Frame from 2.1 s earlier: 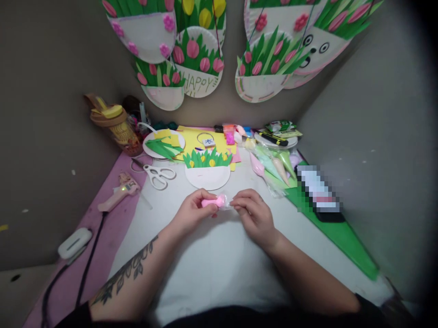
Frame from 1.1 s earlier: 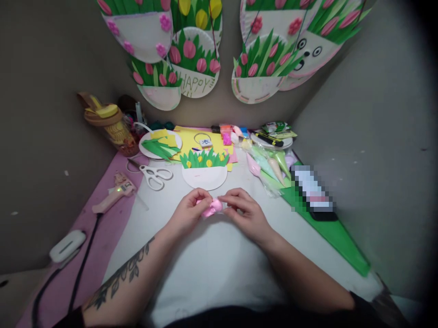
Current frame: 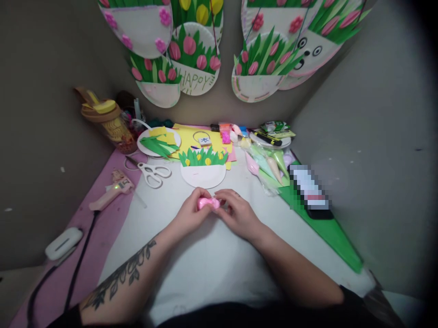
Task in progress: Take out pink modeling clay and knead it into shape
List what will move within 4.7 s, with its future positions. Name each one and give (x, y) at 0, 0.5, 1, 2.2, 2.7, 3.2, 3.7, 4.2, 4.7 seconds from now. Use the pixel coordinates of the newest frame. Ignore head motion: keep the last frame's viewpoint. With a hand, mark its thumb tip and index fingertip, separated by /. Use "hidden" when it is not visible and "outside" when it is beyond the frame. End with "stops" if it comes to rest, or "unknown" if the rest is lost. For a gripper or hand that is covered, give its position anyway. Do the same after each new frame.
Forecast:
left hand: (212, 205)/(210, 202) (209, 199)/(204, 191) (212, 199)/(207, 191) (211, 200)/(207, 198) (217, 203)/(217, 195) (207, 193)/(206, 191) (215, 200)/(217, 205) (210, 194)/(208, 208) (209, 190)/(210, 206)
right hand: (218, 209)/(214, 199) (221, 203)/(222, 198) (225, 200)/(228, 205) (224, 199)/(227, 202) (224, 200)/(224, 204) (225, 202)/(221, 200) (227, 197)/(228, 203) (228, 197)/(228, 204) (218, 201)/(217, 206)

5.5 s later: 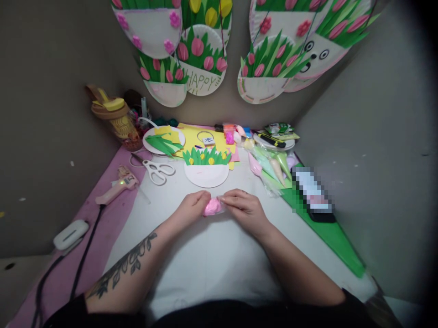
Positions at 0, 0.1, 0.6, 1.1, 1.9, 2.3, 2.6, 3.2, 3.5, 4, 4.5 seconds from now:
left hand: (211, 193)/(205, 207) (212, 195)/(204, 208) (209, 192)/(205, 206) (213, 192)/(214, 203) (210, 194)/(212, 196) (214, 207)/(217, 192) (216, 207)/(215, 194) (213, 206)/(214, 195) (216, 206)/(216, 206) (223, 221)/(219, 218) (225, 217)/(214, 216)
right hand: (227, 203)/(217, 200) (228, 203)/(218, 202) (220, 207)/(215, 199) (220, 204)/(217, 195) (227, 202)/(217, 194) (222, 204)/(214, 196) (220, 206)/(213, 204) (220, 207)/(212, 201) (224, 204)/(224, 204) (228, 198)/(229, 203) (219, 207)/(221, 209)

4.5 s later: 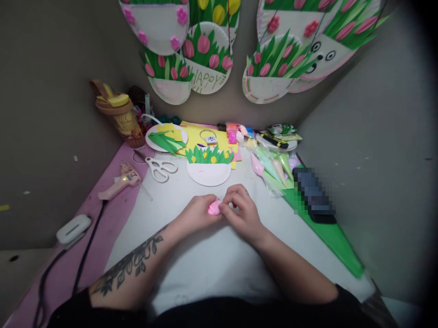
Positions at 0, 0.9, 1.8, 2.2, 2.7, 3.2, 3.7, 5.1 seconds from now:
clear bag of pink clay: (214, 208) (215, 204) (217, 206) (215, 202) (213, 205) (212, 202) (214, 202) (219, 199)
left hand: (227, 215)/(216, 214) (221, 210)/(213, 212) (213, 208)/(212, 210) (222, 207)/(213, 210) (208, 206)/(205, 205) (218, 206)/(211, 203) (223, 208)/(216, 208) (213, 205)/(216, 199)
right hand: (222, 205)/(224, 208) (226, 199)/(226, 202) (221, 204)/(224, 206) (226, 200)/(228, 204) (221, 207)/(220, 209) (221, 203)/(223, 205) (222, 200)/(225, 204) (227, 201)/(224, 193)

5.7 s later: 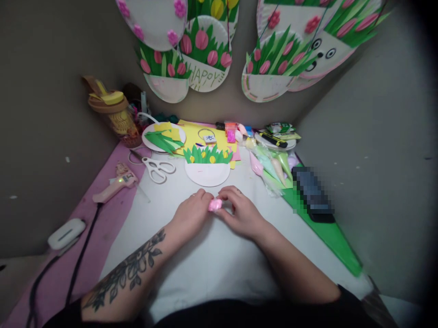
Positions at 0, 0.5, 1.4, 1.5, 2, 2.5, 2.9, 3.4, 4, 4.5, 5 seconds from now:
clear bag of pink clay: (215, 205) (214, 205) (211, 208) (212, 209) (213, 205) (207, 189) (212, 195) (215, 197) stops
small piece of pink clay: hidden hidden hidden hidden (234, 206) (226, 191) hidden hidden hidden hidden hidden
left hand: (211, 208)/(212, 207) (208, 208)/(212, 206) (210, 214)/(214, 193) (212, 213)/(216, 195) (220, 208)/(215, 195) (204, 184)/(210, 183) (213, 190)/(219, 190) (216, 196)/(220, 195) (218, 203)/(220, 187) (225, 204)/(221, 191) (220, 203)/(220, 192)
right hand: (219, 210)/(217, 202) (215, 211)/(213, 204) (214, 215)/(208, 207) (217, 214)/(210, 208) (234, 206)/(234, 207) (223, 195)/(221, 184) (230, 198)/(227, 189) (234, 202)/(231, 202) (236, 196)/(237, 201) (232, 196)/(234, 201) (236, 195)/(236, 199)

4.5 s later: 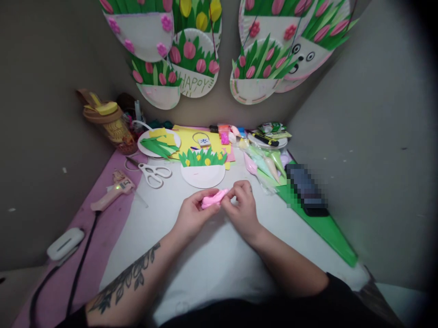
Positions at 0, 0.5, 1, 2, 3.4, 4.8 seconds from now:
clear bag of pink clay: (214, 199) (211, 196) (214, 202) (212, 199) (210, 196) (215, 215)
left hand: (220, 204)/(216, 192) (215, 204)/(214, 193) (218, 206)/(221, 194) (218, 203)/(218, 194) (211, 194)/(216, 192) (216, 203)/(215, 206)
right hand: (227, 196)/(228, 201) (230, 195)/(230, 198) (224, 200)/(228, 204) (226, 197)/(227, 202) (232, 194)/(229, 194) (220, 203)/(222, 197)

